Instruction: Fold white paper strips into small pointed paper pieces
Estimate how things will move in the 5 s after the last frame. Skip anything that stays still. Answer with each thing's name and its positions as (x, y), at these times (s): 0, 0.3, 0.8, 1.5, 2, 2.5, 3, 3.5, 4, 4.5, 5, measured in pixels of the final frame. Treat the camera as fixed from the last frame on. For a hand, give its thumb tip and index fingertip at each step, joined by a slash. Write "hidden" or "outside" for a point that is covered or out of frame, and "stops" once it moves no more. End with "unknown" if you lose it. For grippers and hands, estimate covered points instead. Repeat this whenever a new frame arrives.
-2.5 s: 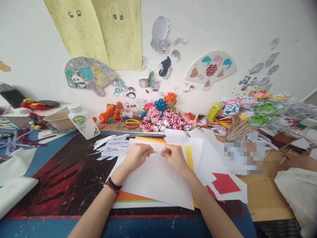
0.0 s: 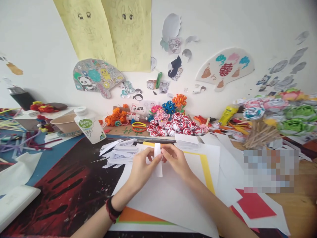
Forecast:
white paper strip: (158, 159) (159, 163) (160, 163) (160, 167) (160, 168) (159, 169) (160, 172) (160, 173) (165, 175) (164, 170) (163, 166)
left hand: (161, 155)/(160, 155) (164, 157)/(163, 159) (161, 156)/(161, 156) (160, 155)/(158, 159) (160, 156)/(157, 159) (160, 157)/(158, 160) (158, 154)/(159, 157) (157, 155)/(157, 161) (159, 156)/(155, 167) (162, 158)/(160, 168) (162, 159)/(160, 168)
right hand: (163, 150)/(161, 149) (161, 154)/(159, 152) (161, 156)/(164, 157) (164, 153)/(162, 154) (163, 155)/(162, 155) (164, 155)/(161, 157) (163, 156)/(161, 160) (162, 158)/(161, 162) (163, 159)/(165, 162) (166, 154)/(167, 158) (169, 150)/(169, 154)

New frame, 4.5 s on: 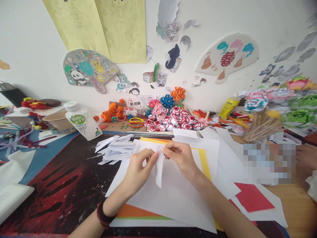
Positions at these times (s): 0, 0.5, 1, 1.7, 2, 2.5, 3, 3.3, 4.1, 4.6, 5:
white paper strip: (159, 166) (159, 162) (164, 154) (165, 146) (164, 149) (156, 157) (155, 161) (159, 160) (158, 163) (159, 163) (161, 164)
left hand: (158, 154)/(156, 163) (158, 155)/(156, 163) (160, 156)/(156, 167) (159, 153)/(156, 168) (159, 152)/(160, 160) (150, 147)/(151, 150) (149, 149)/(149, 148) (152, 152)/(157, 147) (154, 149)/(152, 150) (153, 149)/(152, 151) (156, 151)/(154, 155)
right hand: (162, 150)/(163, 153) (165, 145)/(166, 149) (171, 140)/(170, 144) (174, 138)/(164, 139) (165, 145)/(160, 141) (158, 152)/(153, 148) (154, 157)/(153, 152) (156, 155)/(154, 151) (156, 155)/(151, 151) (156, 154)/(150, 151) (157, 154)/(155, 159)

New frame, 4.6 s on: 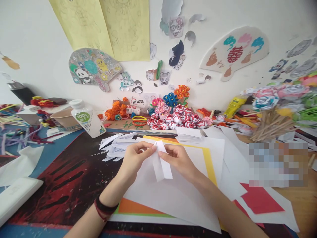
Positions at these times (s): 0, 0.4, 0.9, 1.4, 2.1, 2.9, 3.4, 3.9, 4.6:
white paper strip: (162, 161) (165, 162) (165, 165) (166, 166) (169, 163) (167, 139) (165, 138) stops
left hand: (157, 147)/(155, 149) (159, 148)/(157, 153) (157, 148)/(156, 152) (158, 149)/(153, 159) (159, 149)/(156, 158) (161, 151)/(157, 156) (161, 151)/(156, 159) (154, 153)/(164, 149) (157, 148)/(155, 135)
right hand: (160, 152)/(153, 149) (160, 152)/(159, 156) (159, 156)/(164, 164) (160, 156)/(165, 164) (162, 155)/(163, 159) (164, 149)/(164, 153) (164, 146)/(165, 153) (166, 148)/(170, 157) (164, 149)/(161, 151)

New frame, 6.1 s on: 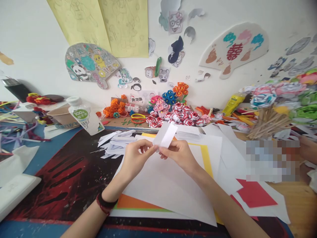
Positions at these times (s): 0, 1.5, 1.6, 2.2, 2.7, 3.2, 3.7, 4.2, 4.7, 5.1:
white paper strip: (165, 136) (168, 135) (169, 135) (167, 137) (166, 140) (163, 155) (160, 158) (161, 155) (160, 159) (161, 159)
left hand: (157, 145)/(155, 150) (161, 148)/(158, 157) (160, 148)/(158, 156) (161, 150)/(156, 157) (156, 148)/(154, 159) (155, 145)/(155, 150) (152, 148)/(156, 146) (157, 145)/(156, 146) (158, 146)/(155, 149) (158, 147)/(154, 149)
right hand: (160, 149)/(157, 148) (163, 148)/(161, 149) (163, 147)/(161, 148) (162, 148)/(160, 149) (162, 147)/(159, 147) (157, 152)/(156, 154) (156, 151)/(157, 156) (157, 151)/(158, 156) (157, 153)/(155, 155) (157, 152)/(158, 158)

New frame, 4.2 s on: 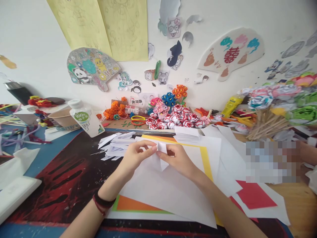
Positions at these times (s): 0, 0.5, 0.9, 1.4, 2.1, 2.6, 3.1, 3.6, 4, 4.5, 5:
white paper strip: (160, 157) (160, 160) (160, 161) (162, 163) (163, 163) (165, 162) (165, 162) (159, 139) (156, 136) (162, 139) (162, 138)
left hand: (157, 147)/(156, 147) (157, 148)/(154, 150) (157, 149)/(154, 150) (157, 148)/(155, 151) (157, 148)/(155, 156) (156, 148)/(152, 158) (157, 148)/(155, 155) (152, 142)/(148, 143) (157, 147)/(156, 151) (157, 149)/(156, 158) (157, 152)/(157, 142)
right hand: (157, 152)/(157, 157) (157, 155)/(155, 157) (156, 153)/(158, 159) (157, 155)/(167, 162) (157, 156)/(169, 163) (159, 155)/(166, 163) (159, 155)/(170, 162) (159, 150)/(157, 145) (163, 144)/(162, 146) (165, 149)/(169, 157) (164, 145)/(166, 152)

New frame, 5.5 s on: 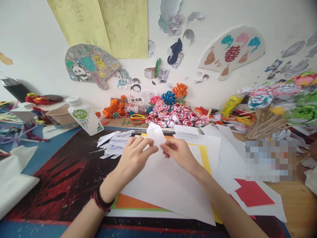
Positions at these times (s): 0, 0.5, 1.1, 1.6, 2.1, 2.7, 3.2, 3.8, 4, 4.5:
white paper strip: (157, 136) (160, 132) (163, 135) stops
left hand: (151, 149)/(157, 150) (157, 145)/(156, 147) (156, 145)/(156, 149) (156, 144)/(154, 150) (158, 145)/(153, 152) (159, 148)/(153, 153) (160, 149)/(153, 155) (156, 146)/(156, 154) (156, 146)/(157, 155) (161, 149)/(159, 159)
right hand: (161, 145)/(163, 151) (159, 148)/(157, 146) (159, 149)/(157, 151) (162, 147)/(161, 155) (162, 147)/(159, 150) (161, 149)/(160, 152) (161, 150)/(161, 153) (162, 149)/(159, 149) (162, 149)/(160, 149) (163, 148)/(162, 151)

